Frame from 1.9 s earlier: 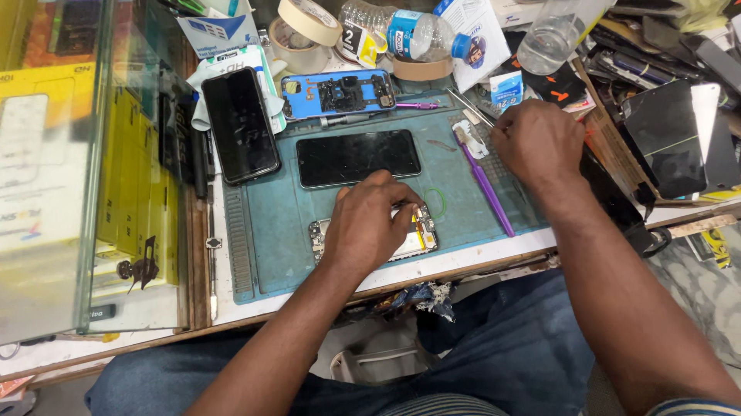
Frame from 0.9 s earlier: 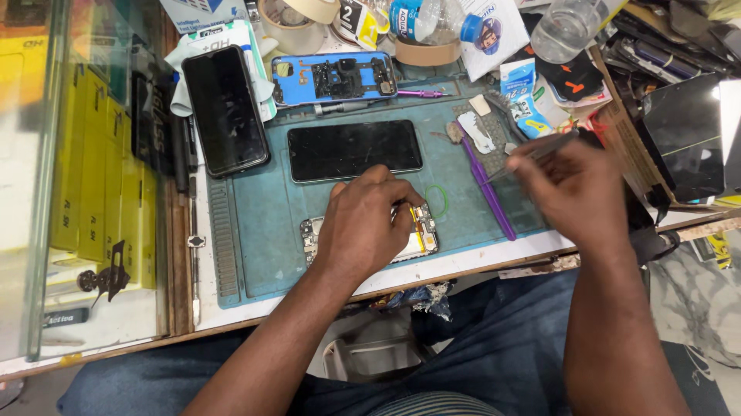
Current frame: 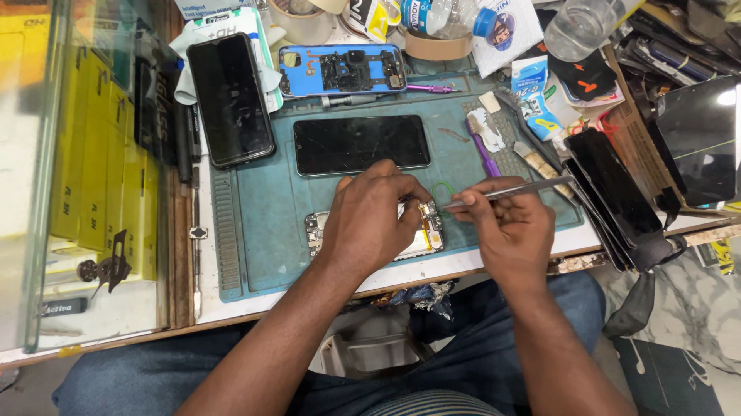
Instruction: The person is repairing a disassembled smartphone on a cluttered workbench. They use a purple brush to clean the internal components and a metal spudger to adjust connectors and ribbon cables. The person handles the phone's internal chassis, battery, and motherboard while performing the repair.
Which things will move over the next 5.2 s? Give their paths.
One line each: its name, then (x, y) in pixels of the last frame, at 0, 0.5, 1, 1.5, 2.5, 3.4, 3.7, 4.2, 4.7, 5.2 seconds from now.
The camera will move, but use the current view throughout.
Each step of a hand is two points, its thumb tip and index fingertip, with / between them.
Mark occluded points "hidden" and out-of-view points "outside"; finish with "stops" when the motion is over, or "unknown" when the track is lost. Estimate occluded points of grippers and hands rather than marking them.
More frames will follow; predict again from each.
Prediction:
metal tweezers: (507, 192) (485, 192) stops
right hand: (468, 193)/(470, 189) (451, 194)/(455, 183) (449, 193)/(455, 186) (452, 191)/(457, 184) (455, 190)/(457, 187) stops

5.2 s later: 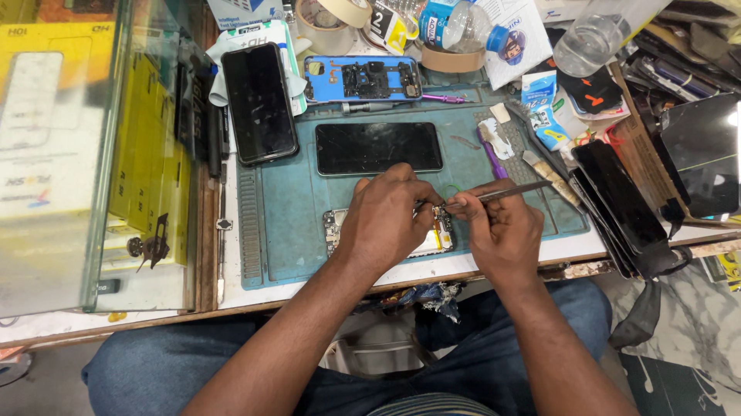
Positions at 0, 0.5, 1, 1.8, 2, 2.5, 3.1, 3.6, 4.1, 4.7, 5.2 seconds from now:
metal tweezers: (498, 194) (497, 195) (506, 191) (487, 228) (480, 234) (467, 234) (487, 222) (482, 216) (474, 221) (471, 222) (479, 221)
left hand: (428, 212)/(435, 204) (428, 212)/(435, 204) (429, 211)/(436, 204) (429, 208)/(434, 201) (430, 209)/(436, 201) (431, 209)/(436, 204) (412, 210)/(441, 210) (406, 211)/(438, 204) (410, 209)/(439, 204) (421, 207)/(438, 204) (419, 212)/(441, 204)
right hand: (467, 193)/(467, 195) (466, 193)/(467, 194) (474, 190)/(474, 193) (467, 224)/(465, 207) (462, 231)/(456, 214) (456, 233)/(445, 215) (464, 223)/(458, 205) (474, 218)/(460, 199) (473, 220)/(452, 206) (478, 223)/(451, 209) (476, 220)/(461, 204)

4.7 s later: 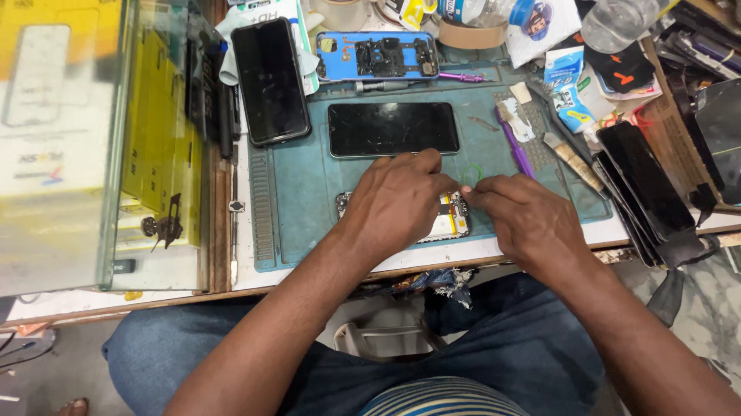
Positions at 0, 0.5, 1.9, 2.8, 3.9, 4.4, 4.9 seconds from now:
metal tweezers: (489, 207) (497, 206) (532, 173) (522, 171) (521, 173) (520, 175) (518, 179)
right hand: (496, 208)/(468, 193) (494, 205)/(479, 188) (504, 187)/(504, 182) (487, 173)/(485, 174) (485, 175)/(482, 175) stops

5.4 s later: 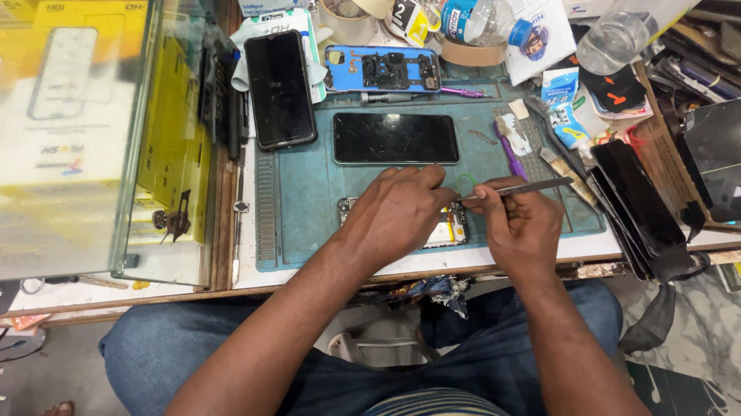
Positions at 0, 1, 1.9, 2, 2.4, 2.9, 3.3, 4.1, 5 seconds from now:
metal tweezers: (515, 190) (514, 189) (514, 190) (514, 192) (518, 188) (531, 191) (523, 160) (489, 167) (489, 167)
left hand: (433, 205)/(445, 203) (435, 206)/(444, 203) (439, 211)/(439, 211) (440, 211)/(438, 211) (441, 208)/(442, 207) (443, 207)/(449, 199) (442, 207)/(447, 206) (441, 211)/(456, 200) (348, 215)/(347, 183)
right hand: (483, 186)/(479, 188) (480, 187)/(477, 188) (479, 186)/(476, 188) (478, 187)/(475, 189) (482, 185)/(477, 187) (497, 184)/(490, 188) (503, 163)/(523, 193) (474, 225)/(473, 212) (473, 232)/(462, 210)

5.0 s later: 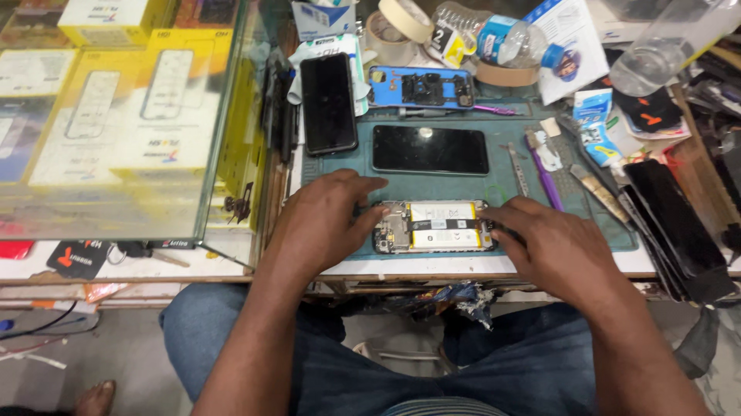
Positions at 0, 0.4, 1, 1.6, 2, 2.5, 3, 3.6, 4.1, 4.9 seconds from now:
opened smartphone chassis with white battery: (435, 226) (432, 224) (432, 223) (428, 224) (427, 226) (426, 224) (425, 226) (427, 226) (426, 209) (435, 204)
left hand: (381, 212)/(382, 184) (397, 215)/(386, 196) (400, 217)/(383, 187) (388, 257)/(384, 225) (383, 258)/(377, 211) (373, 253)/(365, 220) (387, 236)/(365, 200) (385, 236)/(367, 200) (386, 196)/(373, 163) (407, 197)/(399, 179)
right hand: (498, 236)/(488, 216) (495, 234)/(485, 217) (493, 233)/(484, 214) (419, 232)/(410, 217) (413, 229)/(408, 214) (406, 259)/(394, 199) (409, 259)/(391, 193) (414, 205)/(397, 194) (423, 185)/(408, 171) (425, 187)/(407, 179)

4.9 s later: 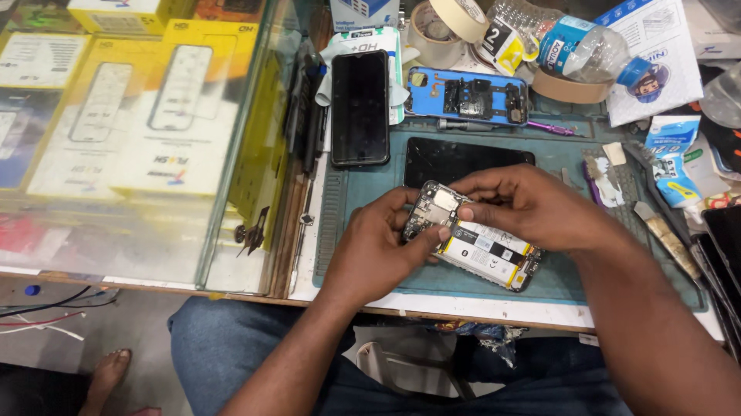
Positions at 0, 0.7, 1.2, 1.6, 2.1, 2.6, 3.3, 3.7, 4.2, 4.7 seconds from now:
left hand: (443, 230)/(435, 205) (440, 229)/(435, 202) (444, 227)/(439, 193) (456, 227)/(446, 190) (458, 228)/(448, 180) (455, 230)/(454, 180) (457, 236)/(451, 177) (455, 229)/(453, 177) (450, 225)/(451, 179) (451, 229)/(452, 192)
right hand: (464, 215)/(443, 200) (460, 209)/(439, 188) (458, 197)/(440, 172) (459, 196)/(446, 176) (460, 197)/(449, 177) (460, 196)/(457, 169) (459, 193)/(460, 179) (456, 197)/(457, 185) (457, 198)/(454, 180) (468, 192)/(461, 185)

